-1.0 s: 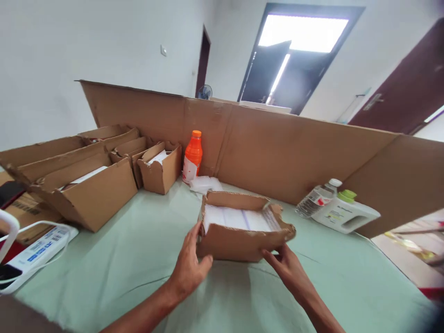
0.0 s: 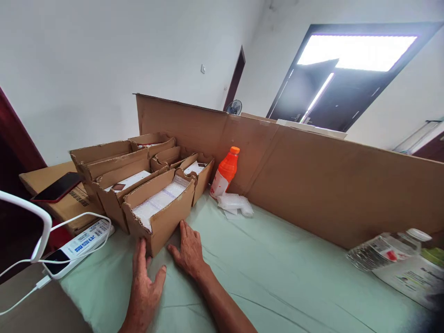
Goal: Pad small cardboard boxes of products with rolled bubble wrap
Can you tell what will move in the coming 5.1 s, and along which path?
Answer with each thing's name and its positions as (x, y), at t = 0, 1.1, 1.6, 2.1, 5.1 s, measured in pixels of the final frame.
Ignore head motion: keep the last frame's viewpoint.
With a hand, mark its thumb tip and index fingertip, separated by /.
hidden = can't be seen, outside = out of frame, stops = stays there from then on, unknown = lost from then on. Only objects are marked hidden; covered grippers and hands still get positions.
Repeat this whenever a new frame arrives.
flat bubble wrap sheet: (160, 201) (228, 199) stops
right hand: (171, 246)/(180, 221) (170, 245)/(174, 233) unknown

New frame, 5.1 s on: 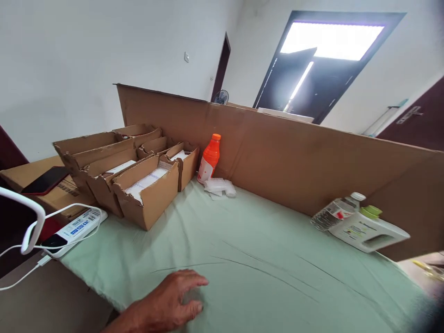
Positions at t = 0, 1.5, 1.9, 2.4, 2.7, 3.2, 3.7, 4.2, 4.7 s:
small rolled bubble wrap piece: hidden hidden hidden hidden hidden (226, 147) (220, 179) hidden hidden
left hand: (198, 305)/(211, 284) (189, 212)/(195, 209) (189, 212)/(195, 208) (190, 212)/(196, 208) (189, 211)/(196, 208) (189, 211)/(195, 209) (189, 213)/(196, 210) stops

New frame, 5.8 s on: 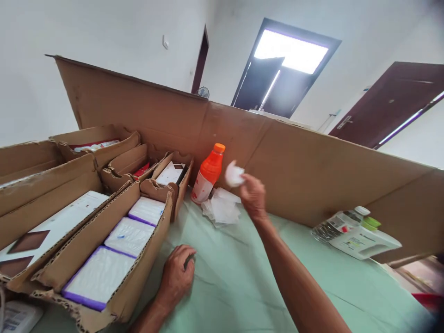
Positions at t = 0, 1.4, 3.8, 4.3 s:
small rolled bubble wrap piece: (14, 182) (14, 182) outside (243, 182)
left hand: (189, 261)/(198, 255) (193, 258)/(199, 249) (191, 252)/(198, 246) (189, 262)/(198, 256)

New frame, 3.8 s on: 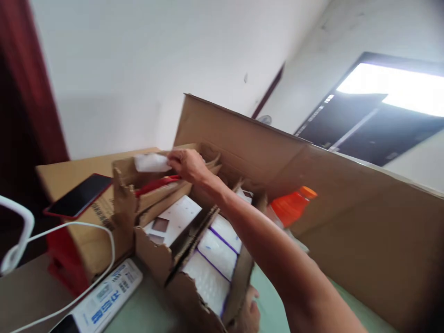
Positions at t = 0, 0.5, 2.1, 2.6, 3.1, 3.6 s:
flat bubble wrap sheet: (301, 282) (301, 282) (301, 282) (301, 282) (301, 282) (317, 285)
small rolled bubble wrap piece: (152, 164) (330, 245) hidden hidden hidden hidden
small rolled bubble wrap piece: (193, 162) (193, 162) (206, 149) (372, 258) (321, 279) hidden
left hand: (251, 301)/(260, 299) (249, 313)/(258, 311) (249, 309)/(259, 305) (250, 313)/(257, 312) (250, 312)/(254, 310) (251, 311)/(263, 310)
right hand: (172, 164)/(169, 166) (335, 259)/(331, 258) (205, 157)/(204, 151) (378, 278)/(366, 268) (321, 283)/(315, 277) (321, 284)/(310, 274)

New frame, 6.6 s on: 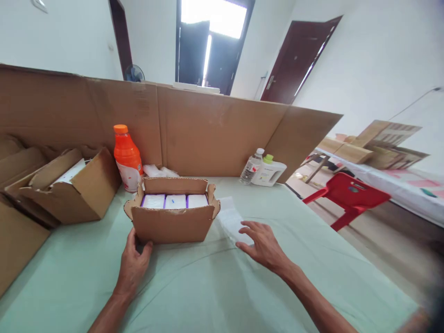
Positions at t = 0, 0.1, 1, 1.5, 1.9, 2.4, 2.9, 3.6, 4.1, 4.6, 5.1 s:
flat bubble wrap sheet: (232, 220) (234, 227) (229, 249) outside (184, 305) (170, 305) (172, 302) outside (171, 332) (176, 327) (179, 327)
left hand: (151, 239)/(141, 224) (149, 239)/(137, 224) (159, 326)/(159, 290) outside/(185, 282) (137, 318)/(123, 283) (147, 318)/(157, 299) outside/(157, 321) outside/(153, 324) (143, 234)/(128, 213) (134, 329)/(133, 293) outside/(122, 296)
right hand: (240, 239)/(240, 235) (235, 247)/(234, 235) (255, 274)/(243, 271) outside (228, 281)/(220, 272) (181, 328)/(168, 304) (206, 308)/(190, 305) (193, 329)/(181, 320) (199, 229)/(199, 222) (210, 293)/(207, 269) (218, 297)/(216, 264)

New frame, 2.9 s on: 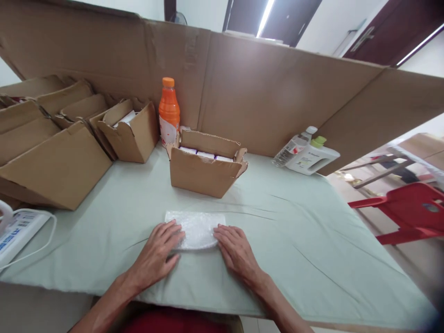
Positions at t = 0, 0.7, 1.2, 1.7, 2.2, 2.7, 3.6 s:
cardboard box of purple-edged tissue packs: (205, 166) (205, 166) (206, 168) (201, 174) stops
flat bubble wrap sheet: (196, 230) (189, 246) (193, 246) (197, 245) (200, 245) (223, 158) (206, 157)
left hand: (171, 250)/(185, 236) (173, 240)/(181, 237) (180, 177)/(169, 160) (168, 236)/(168, 217) (167, 237)/(160, 217) (172, 182)/(180, 165) (186, 150)/(187, 154)
right hand: (222, 241)/(209, 236) (210, 249)/(202, 241) (227, 187)/(226, 183) (225, 235)/(226, 220) (234, 237)/(235, 218) (256, 180)/(252, 163) (223, 152)/(223, 159)

